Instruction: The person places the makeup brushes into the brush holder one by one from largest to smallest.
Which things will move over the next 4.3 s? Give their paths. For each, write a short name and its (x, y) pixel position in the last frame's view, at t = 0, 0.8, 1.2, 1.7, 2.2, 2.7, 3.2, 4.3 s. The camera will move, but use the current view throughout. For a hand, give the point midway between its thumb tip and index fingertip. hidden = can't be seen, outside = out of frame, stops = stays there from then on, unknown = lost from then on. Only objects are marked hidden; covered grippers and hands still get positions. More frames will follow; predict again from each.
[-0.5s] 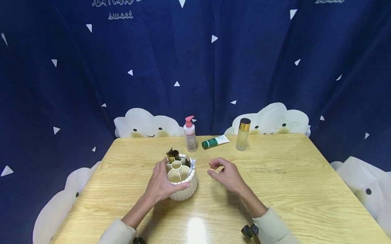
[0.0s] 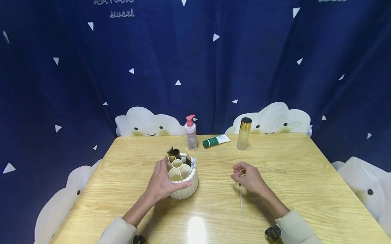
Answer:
thin makeup brush with dark bristles: (241, 196) (241, 195) (242, 195) (243, 193) (235, 186) (221, 176) (206, 166) (194, 166)
right hand: (234, 172) (242, 184) (244, 186) (243, 185) (235, 173) (222, 163) (211, 153) (198, 163)

